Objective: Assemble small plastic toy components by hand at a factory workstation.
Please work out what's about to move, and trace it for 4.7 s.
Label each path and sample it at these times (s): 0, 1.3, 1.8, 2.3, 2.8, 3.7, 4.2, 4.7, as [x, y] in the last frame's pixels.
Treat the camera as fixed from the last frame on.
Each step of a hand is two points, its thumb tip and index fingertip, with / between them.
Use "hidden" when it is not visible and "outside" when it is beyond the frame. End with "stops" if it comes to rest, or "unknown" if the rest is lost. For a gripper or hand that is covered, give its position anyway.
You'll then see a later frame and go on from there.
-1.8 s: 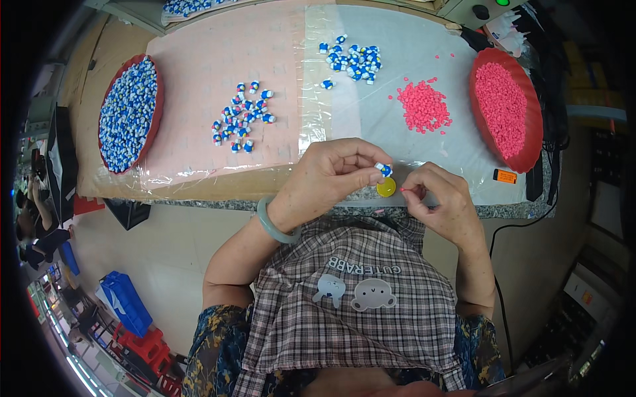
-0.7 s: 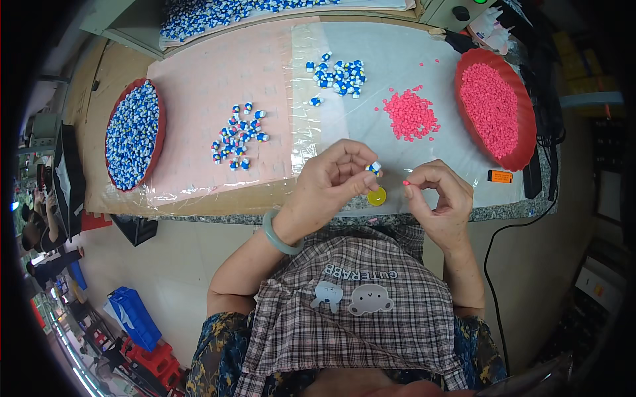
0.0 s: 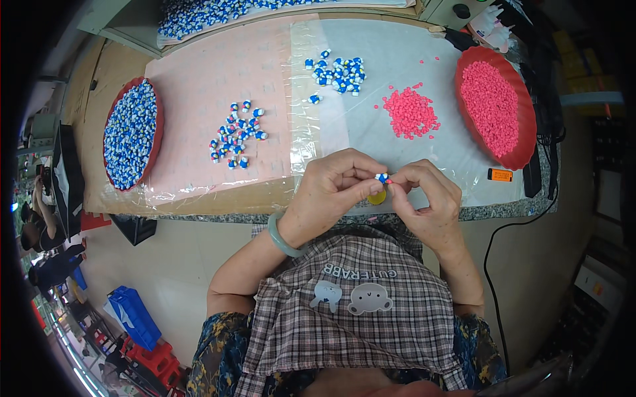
blue and white toy figure: [382, 178] [384, 183] [315, 140] [290, 124] [265, 108] stops
blue and white toy figure: [313, 98] [313, 98] [313, 98] [313, 98] [330, 102] [380, 171] stops
small pink plastic piece: [390, 182] [376, 183] hidden hidden hidden hidden hidden hidden
left hand: [377, 186]/[380, 172] [368, 177]/[383, 171] [316, 147]/[321, 138] [286, 115]/[291, 103] [326, 109]/[333, 98] [388, 179]/[390, 172] [385, 177]/[385, 171] [380, 177]/[385, 164]
right hand: [394, 184]/[398, 178] [415, 170]/[413, 169] [438, 144]/[439, 138] [441, 136]/[443, 133] [423, 149]/[419, 145] [397, 180]/[406, 167] [395, 176]/[394, 171] [405, 173]/[402, 173]

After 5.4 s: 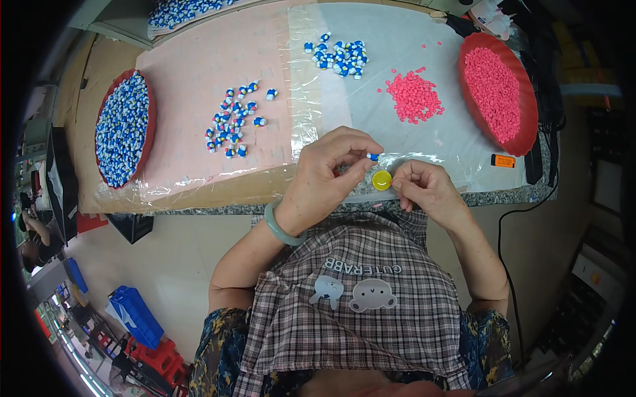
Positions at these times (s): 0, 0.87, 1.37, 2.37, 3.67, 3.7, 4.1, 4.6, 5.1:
blue and white toy figure: [373, 156] [370, 161] [381, 166] hidden hidden hidden hidden hidden hidden
left hand: [367, 164]/[377, 150] [364, 168]/[375, 154] [373, 174]/[379, 158] [366, 167]/[376, 156] [350, 79]/[354, 73] [351, 81]/[354, 75] [345, 90]/[359, 79] [344, 86]/[363, 70] [368, 136]/[381, 121]
right hand: [393, 182]/[395, 187] [398, 181]/[404, 183] [400, 168]/[399, 176] [390, 164]/[393, 163] [404, 167]/[404, 170] [401, 173]/[402, 176] [394, 180]/[398, 185] [395, 181]/[401, 184] [403, 178]/[404, 181]

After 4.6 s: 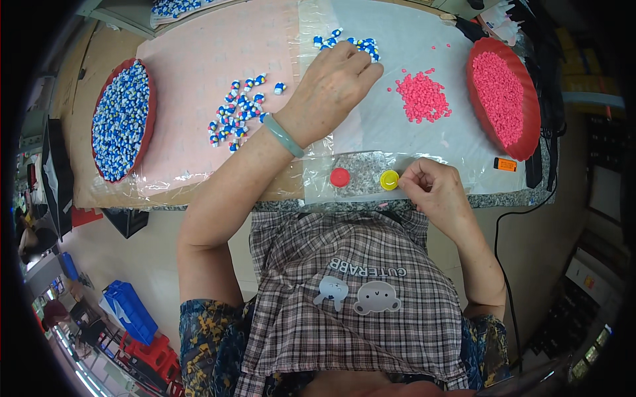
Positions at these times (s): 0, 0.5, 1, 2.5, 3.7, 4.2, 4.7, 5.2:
blue and white toy figure: hidden [383, 127] [394, 156] hidden hidden hidden hidden hidden
blue and white toy figure: hidden [336, 68] [336, 68] [336, 68] [341, 86] [384, 147] [383, 149] [377, 155]
small pink plastic piece: [405, 177] [407, 180] [403, 162] hidden hidden hidden hidden hidden
left hand: [355, 82]/[375, 67] [380, 134]/[394, 120] [386, 165]/[391, 150] [258, 101]/[262, 90] [341, 95]/[344, 87] [377, 149]/[385, 138] [377, 154]/[386, 141] [374, 161]/[382, 148]
right hand: [402, 180]/[407, 184] [411, 178]/[412, 181] [408, 162]/[404, 165] [435, 123]/[438, 120] [433, 140]/[437, 135] [426, 154]/[425, 151] [407, 181]/[416, 170] [402, 183]/[413, 173]

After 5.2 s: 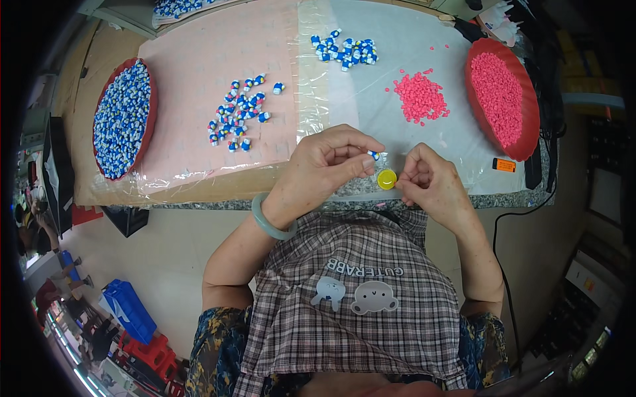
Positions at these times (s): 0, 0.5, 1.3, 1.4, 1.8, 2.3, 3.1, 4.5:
blue and white toy figure: [374, 155] [382, 157] [392, 168] [393, 169] [389, 158] hidden hidden hidden
small pink plastic piece: [396, 184] [407, 176] [396, 169] hidden hidden hidden hidden hidden
left hand: [371, 161]/[379, 148] [376, 163]/[385, 150] [387, 173]/[396, 158] [387, 172]/[397, 158] [383, 165]/[389, 148] [262, 109]/[266, 95] [347, 70]/[350, 62] [358, 128]/[370, 116]
right hand: [399, 183]/[410, 174] [411, 176]/[426, 161] [398, 167]/[411, 157] [398, 168]/[411, 157] [395, 158]/[408, 149] [429, 125]/[430, 120] [422, 130]/[425, 126] [414, 141]/[416, 137]

